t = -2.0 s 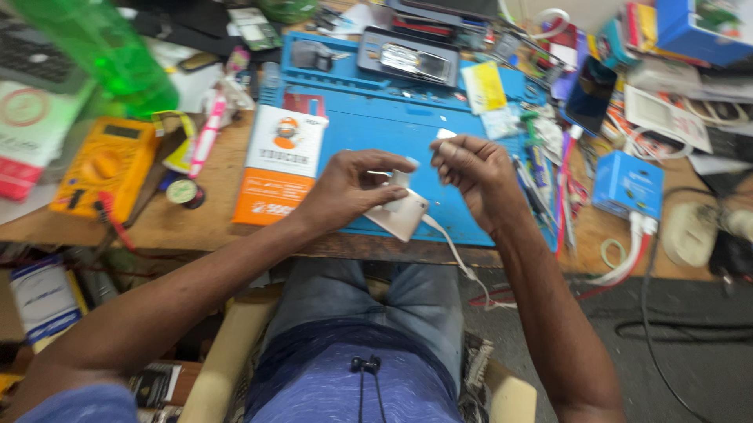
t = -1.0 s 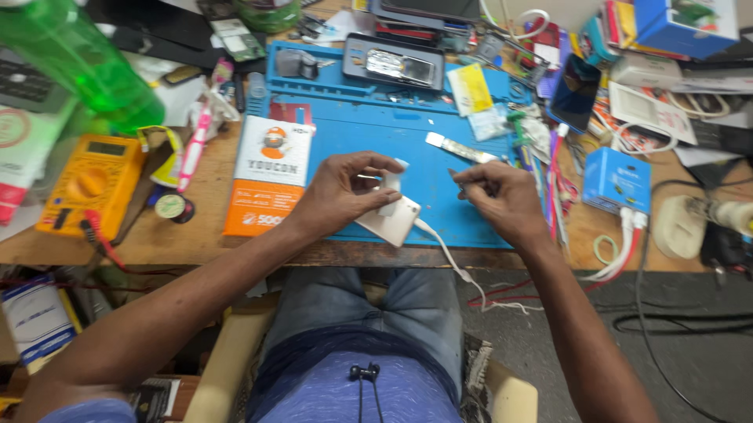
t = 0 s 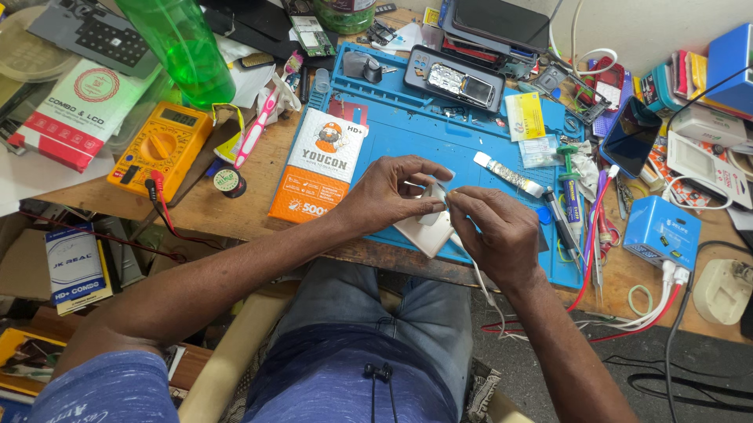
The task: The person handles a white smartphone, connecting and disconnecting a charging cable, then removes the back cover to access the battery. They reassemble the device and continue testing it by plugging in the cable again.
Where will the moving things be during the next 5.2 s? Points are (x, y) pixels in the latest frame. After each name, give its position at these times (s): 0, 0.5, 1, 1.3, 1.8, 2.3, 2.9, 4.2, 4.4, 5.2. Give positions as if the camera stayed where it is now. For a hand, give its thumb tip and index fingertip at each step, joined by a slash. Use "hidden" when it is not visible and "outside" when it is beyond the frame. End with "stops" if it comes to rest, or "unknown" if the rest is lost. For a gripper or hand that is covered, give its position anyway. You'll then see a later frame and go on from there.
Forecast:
roll of clear tape: (432, 200) (429, 201) (432, 203) (433, 205) (424, 207) (385, 167) hidden (371, 161) stops
small scalpel blade: (445, 193) (438, 184) (498, 197) (502, 201) (509, 207) (516, 212) stops
left hand: (441, 208)/(450, 179) (440, 209)/(451, 181) (438, 214)/(452, 168) (438, 220)/(450, 177) (432, 228)/(444, 194) (389, 168)/(398, 145) (378, 200)/(402, 200) (388, 246)/(406, 226) (399, 246)/(419, 211) (388, 264)/(412, 214)
right hand: (450, 205)/(453, 196) (446, 203)/(446, 191) (506, 198)/(512, 185) (478, 177)/(471, 167) (491, 162)/(485, 166) (436, 222)/(439, 215) (423, 223)/(431, 219) (417, 253)/(424, 216) (415, 257)/(424, 218) (499, 233)/(499, 205)

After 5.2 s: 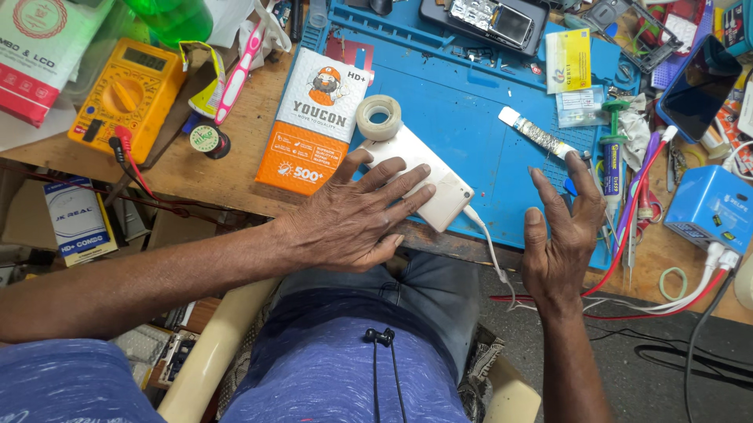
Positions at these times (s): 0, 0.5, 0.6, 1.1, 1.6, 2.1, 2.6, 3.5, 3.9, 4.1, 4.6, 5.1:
white smartphone: (418, 176) (418, 176) (418, 176) (418, 176) (418, 176) (418, 176) (468, 176) (563, 177) (553, 227) (545, 247) (578, 338) (557, 301)
left hand: (395, 239)/(426, 183) (390, 229)/(420, 179) (389, 226)/(424, 178) (388, 228)/(424, 181) (393, 203)/(437, 147) (368, 142)/(424, 93) (450, 147)/(466, 147) (529, 194)/(537, 182) (535, 238)/(546, 201) (523, 248)/(535, 226) (547, 356)/(585, 326) (558, 296)/(571, 282)
right hand: (528, 208)/(532, 175) (526, 208)/(529, 175) (524, 207)/(527, 174) (524, 208)/(527, 176) (510, 212)/(523, 180) (446, 233)/(490, 154) (478, 207)/(495, 172) (567, 217)/(567, 204) (557, 276)/(566, 263) (552, 303)/(559, 287) (596, 378)/(601, 357) outside

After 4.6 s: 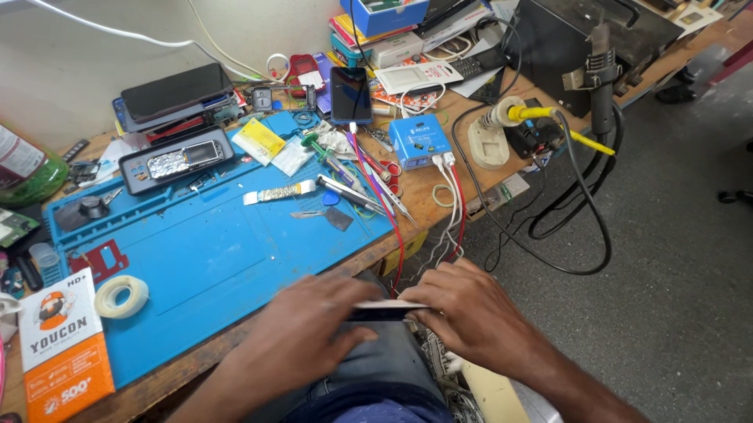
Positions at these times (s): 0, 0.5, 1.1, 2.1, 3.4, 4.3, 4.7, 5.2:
white smartphone: (379, 309) (343, 300) (347, 266) (361, 345) (330, 250) (325, 232) (329, 257) (336, 281)
white multi-head charging cable: (447, 241) (447, 241) (447, 241) (447, 241) (447, 241) (447, 241) (447, 241) (352, 209)
left hand: (370, 342)/(370, 299) (336, 299)/(348, 279) (326, 272)/(330, 249) (347, 349)/(342, 342) (330, 246)/(330, 231) (319, 224)/(329, 215) (322, 250)/(326, 235) (334, 275)/(326, 259)
right hand: (415, 321)/(405, 305) (646, 271)/(630, 270) (351, 304)/(350, 285) (361, 307)/(368, 300) (344, 280)/(349, 271) (337, 266)/(336, 253) (368, 233)/(360, 222) (365, 214)/(361, 215)

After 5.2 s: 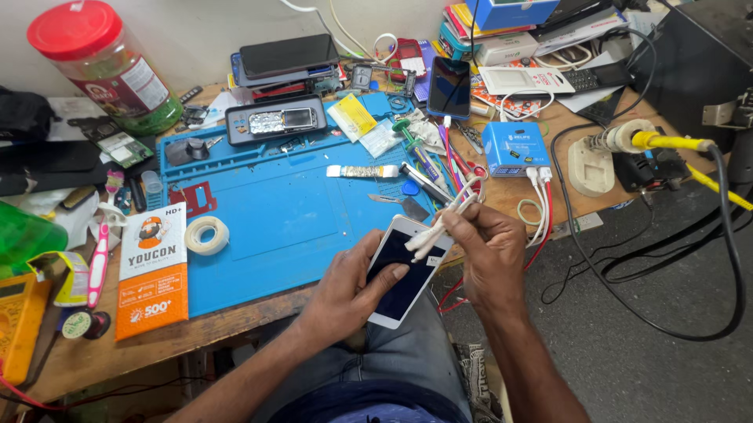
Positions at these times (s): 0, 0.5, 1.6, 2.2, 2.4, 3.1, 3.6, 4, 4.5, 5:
white smartphone: (401, 271) (388, 285) (381, 309) (379, 311) (378, 310) (376, 361) (373, 353) (371, 346) (381, 344) (395, 347)
white multi-head charging cable: (459, 206) (460, 207) (477, 252) (473, 251) (473, 252) (424, 274) (423, 278) (432, 283) (437, 293) (456, 294)
left hand: (408, 265)/(401, 247) (392, 277)/(386, 265) (377, 319)/(380, 293) (377, 317)/(374, 296) (378, 313)/(374, 295) (385, 342)/(387, 333) (388, 347)/(384, 338) (387, 344)/(383, 333) (389, 347)/(383, 335) (400, 349)/(397, 338)
right hand: (451, 213)/(446, 213) (444, 242)/(434, 233) (429, 291)/(432, 281) (425, 291)/(425, 286) (422, 290)/(421, 284) (397, 323)/(397, 321) (396, 333)/(396, 328) (397, 335)/(400, 330) (399, 344)/(394, 331) (411, 357)/(412, 330)

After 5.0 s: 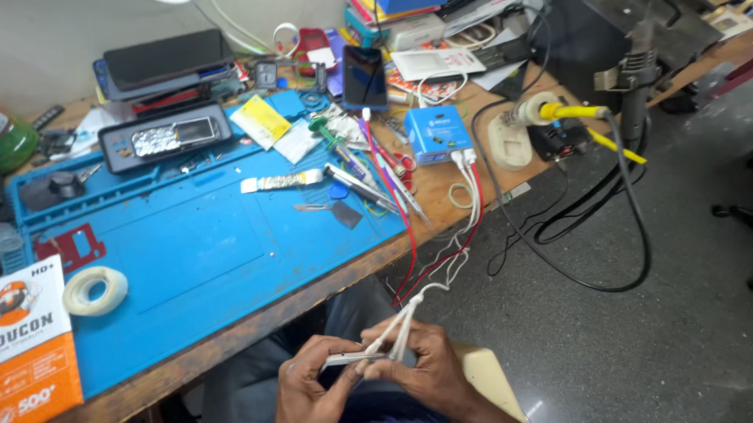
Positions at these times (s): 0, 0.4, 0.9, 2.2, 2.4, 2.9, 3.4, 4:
white smartphone: (355, 362) (363, 301) (372, 220) (353, 162) (352, 162) (358, 168) (345, 165) (344, 164)
white multi-head charging cable: (414, 302) (399, 97) stops
left hand: (362, 362)/(357, 351) (365, 265)/(365, 256) (346, 218)/(366, 206) (338, 152)/(353, 142) (337, 152)/(352, 140) (343, 157)/(353, 150) (339, 155)/(349, 155) (341, 157)/(349, 159)
right hand: (373, 372)/(372, 341) (390, 352)/(375, 323) (385, 269)/(372, 269) (365, 185)/(374, 160) (365, 184)/(376, 156) (364, 185)/(369, 168) (359, 185)/(366, 166) (358, 186)/(365, 166)

